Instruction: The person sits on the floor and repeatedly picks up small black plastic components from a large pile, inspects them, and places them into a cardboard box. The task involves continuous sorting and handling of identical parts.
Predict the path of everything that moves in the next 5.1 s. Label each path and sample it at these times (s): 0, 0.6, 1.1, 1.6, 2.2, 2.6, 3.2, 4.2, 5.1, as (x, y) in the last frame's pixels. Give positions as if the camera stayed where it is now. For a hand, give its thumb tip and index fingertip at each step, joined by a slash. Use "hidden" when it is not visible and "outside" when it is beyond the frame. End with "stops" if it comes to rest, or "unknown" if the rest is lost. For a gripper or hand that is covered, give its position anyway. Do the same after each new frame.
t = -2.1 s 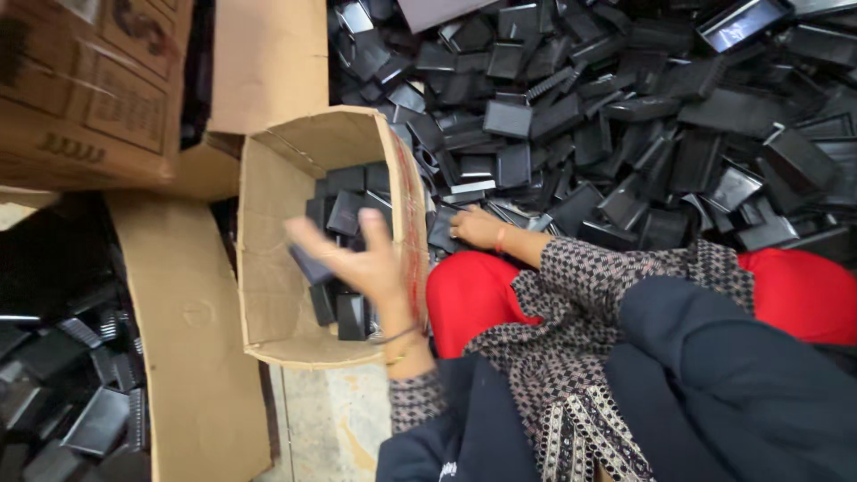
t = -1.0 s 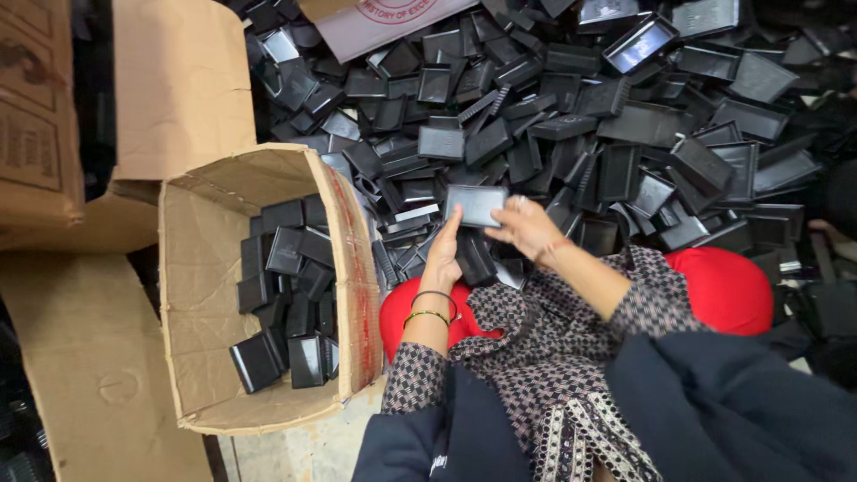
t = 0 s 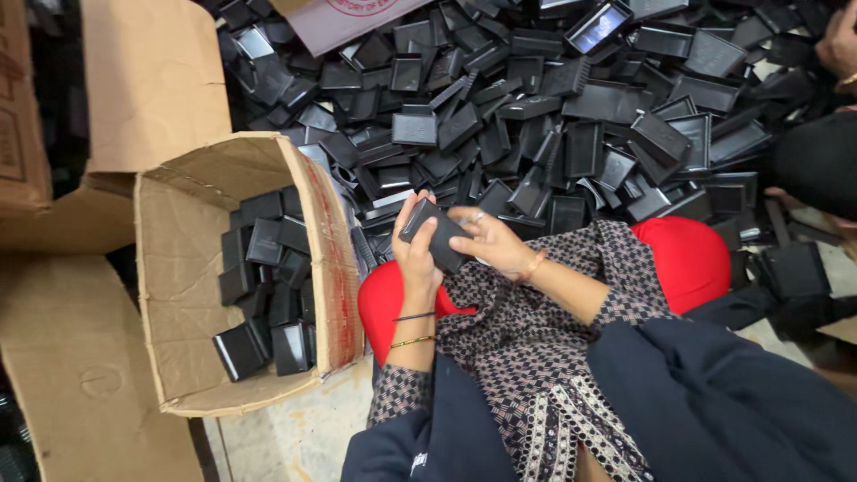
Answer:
black plastic case: (437, 234) (219, 305) (230, 302) stops
black plastic case: hidden hidden (527, 206) (506, 210) (461, 228) (470, 234) (247, 270) (260, 252) (260, 252)
black plastic case half: hidden hidden (465, 210) (489, 257) (462, 249) hidden hidden hidden hidden
black plastic case half: hidden hidden hidden (591, 154) (591, 154) (591, 154) (591, 154) (481, 255) hidden
black plastic case: hidden hidden hidden hidden hidden hidden hidden (495, 198) (478, 236)
left hand: (432, 222)/(415, 195) (272, 239)/(190, 254) (493, 217)/(442, 178) (482, 201)/(497, 212) (421, 204)/(458, 198) (419, 204)/(449, 214) (262, 253)/(236, 258) (473, 202)/(483, 214) (472, 212)/(459, 199)
right hand: (456, 242)/(448, 217) (520, 197)/(517, 194) (513, 180)/(522, 169) (529, 196)/(519, 182) (478, 245)/(474, 218) (481, 263)/(485, 229) (606, 132)/(618, 126) (503, 195)/(503, 181) (486, 256)/(485, 225)

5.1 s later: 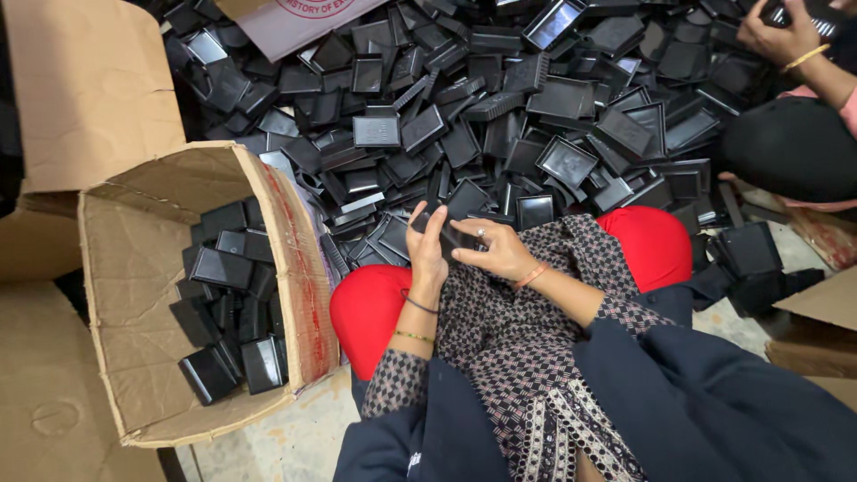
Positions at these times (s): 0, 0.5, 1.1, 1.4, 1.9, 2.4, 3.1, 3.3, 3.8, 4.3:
black plastic case: (449, 236) (435, 237) (192, 272) (245, 342) stops
black plastic case half: hidden hidden hidden (472, 212) (422, 231) (437, 242) hidden hidden hidden hidden
black plastic case: hidden hidden hidden hidden (475, 208) (449, 220) (433, 231) (403, 232) hidden hidden
black plastic case: hidden hidden hidden hidden hidden hidden hidden hidden (472, 196) (424, 212)
left hand: (442, 212)/(428, 200) (430, 228)/(421, 208) (221, 255)/(127, 271) (456, 204)/(429, 183) (417, 200)/(408, 191) (401, 199)/(425, 197) (427, 211)/(416, 189) (400, 223)/(387, 199) (400, 203)/(369, 187) (409, 183)/(412, 181)
right hand: (458, 255)/(455, 224) (460, 245)/(451, 224) (533, 193)/(532, 194) (481, 193)/(477, 191) (479, 207)/(480, 191) (447, 230)/(452, 204) (445, 239)/(438, 224) (442, 230)/(438, 221) (480, 182)/(483, 180) (489, 115)/(487, 102)

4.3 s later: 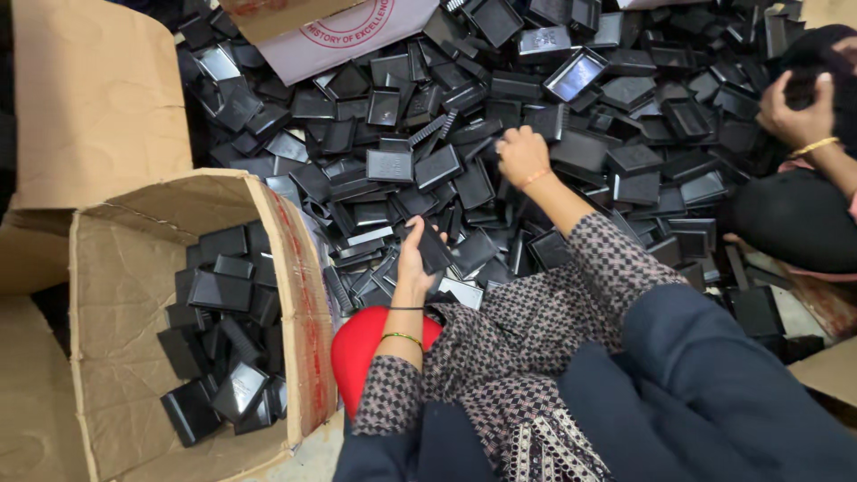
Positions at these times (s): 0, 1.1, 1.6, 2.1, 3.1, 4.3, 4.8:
black plastic case: (428, 246) (445, 257) (410, 276) (270, 302) stops
black plastic case: hidden hidden hidden hidden hidden (419, 178) (413, 249)
left hand: (418, 218)/(420, 215) (394, 224)/(430, 226) (376, 258)/(369, 272) (379, 260)/(324, 248) (388, 212)/(417, 201) (370, 215)/(404, 205) (360, 227)/(398, 216)
right hand: (503, 158)/(502, 145) (454, 291)/(454, 254) (453, 269)/(450, 252) (476, 194)/(487, 199) (448, 213)/(442, 206) (407, 204)/(402, 173) (431, 272)/(422, 240)

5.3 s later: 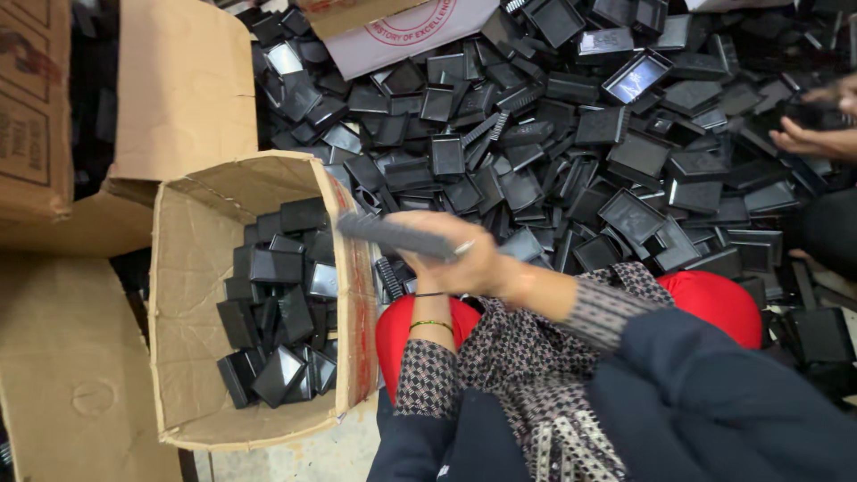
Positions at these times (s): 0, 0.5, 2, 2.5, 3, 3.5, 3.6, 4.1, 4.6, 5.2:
black plastic case: (396, 237) (280, 270) (280, 270) (280, 270) (280, 270) hidden hidden hidden hidden hidden
black plastic case: hidden (464, 196) (467, 230) (468, 236) (235, 248) (248, 226) stops
black plastic case: hidden hidden hidden hidden hidden (497, 180) (468, 203) (466, 248) (471, 211) (468, 241)
left hand: (381, 235)/(404, 210) (410, 213)/(429, 210) (422, 204)/(458, 199) (414, 203)/(449, 215) (401, 226)/(422, 208) (451, 201)/(455, 206) (462, 201)/(448, 205) (442, 209)/(439, 212) (473, 202)/(477, 202) (418, 203)/(457, 205)
right hand: (415, 268)/(399, 226) (443, 208)/(457, 197) (474, 246)/(476, 219) (479, 253)/(482, 231) (320, 226)/(304, 179) (479, 201)/(494, 189) (464, 217)/(469, 201) (433, 184)/(433, 170) (488, 232)/(495, 195) (476, 270)/(476, 232)

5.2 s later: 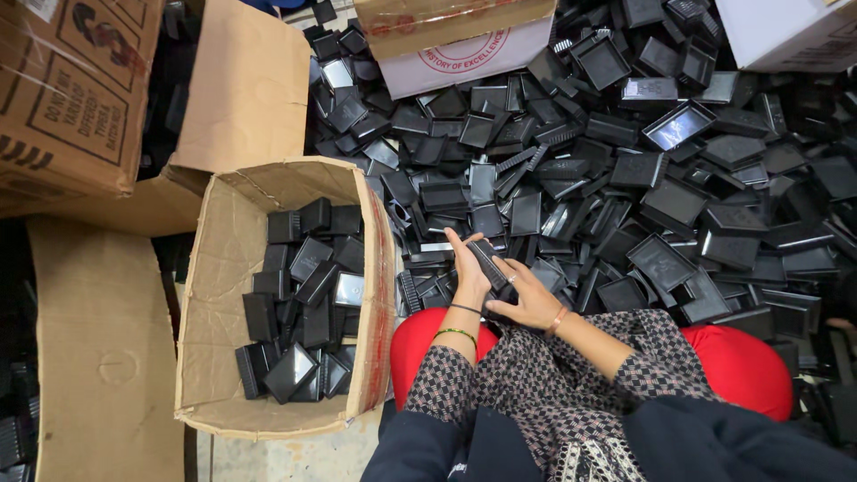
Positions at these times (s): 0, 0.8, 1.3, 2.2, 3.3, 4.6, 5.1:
black plastic case: (490, 266) (279, 260) (263, 256) stops
black plastic case: hidden hidden (490, 245) (494, 248) (290, 208) (297, 227) (297, 227)
black plastic case: hidden hidden hidden hidden hidden (575, 185) (571, 315)
left hand: (447, 223)/(484, 229) (426, 245)/(446, 231) (467, 229)/(490, 243) (463, 222)/(487, 223) (515, 274)/(514, 266) (435, 288)/(415, 309) (457, 321)/(438, 331)
right hand: (496, 295)/(500, 258) (380, 206)/(377, 174) (495, 250)/(498, 243) (496, 263)/(502, 240) (395, 198)/(397, 172) (567, 193)/(574, 174) (594, 328)/(590, 316)

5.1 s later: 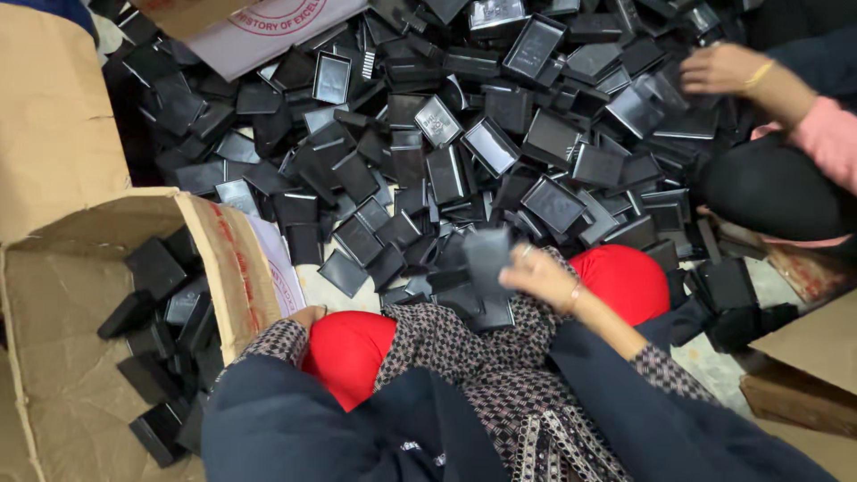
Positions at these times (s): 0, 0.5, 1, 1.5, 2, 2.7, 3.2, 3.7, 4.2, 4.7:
black plastic case: (487, 261) (384, 263) (197, 266) (174, 304) stops
black plastic case half: hidden hidden hidden hidden (360, 199) (368, 258) (390, 255) hidden hidden hidden
black plastic case: hidden hidden hidden hidden hidden (402, 210) (408, 232) (397, 241) (327, 269) (166, 394)
left hand: (382, 299)/(367, 314) (408, 277)/(399, 283) (459, 264)/(453, 257) (300, 237)/(303, 235) (348, 217)/(362, 212) (348, 214)/(368, 225) (359, 229)/(377, 210) (379, 237)/(370, 215) (298, 280)/(284, 263) (388, 239)/(347, 233)
right hand: (502, 275)/(499, 263) (457, 234)/(463, 216) (234, 310)/(207, 248) (335, 267)/(339, 259) (373, 227)/(373, 219) (398, 258)/(384, 198) (406, 260)/(412, 228) (402, 283)/(398, 245) (417, 247)/(417, 237) (439, 242)/(451, 241)

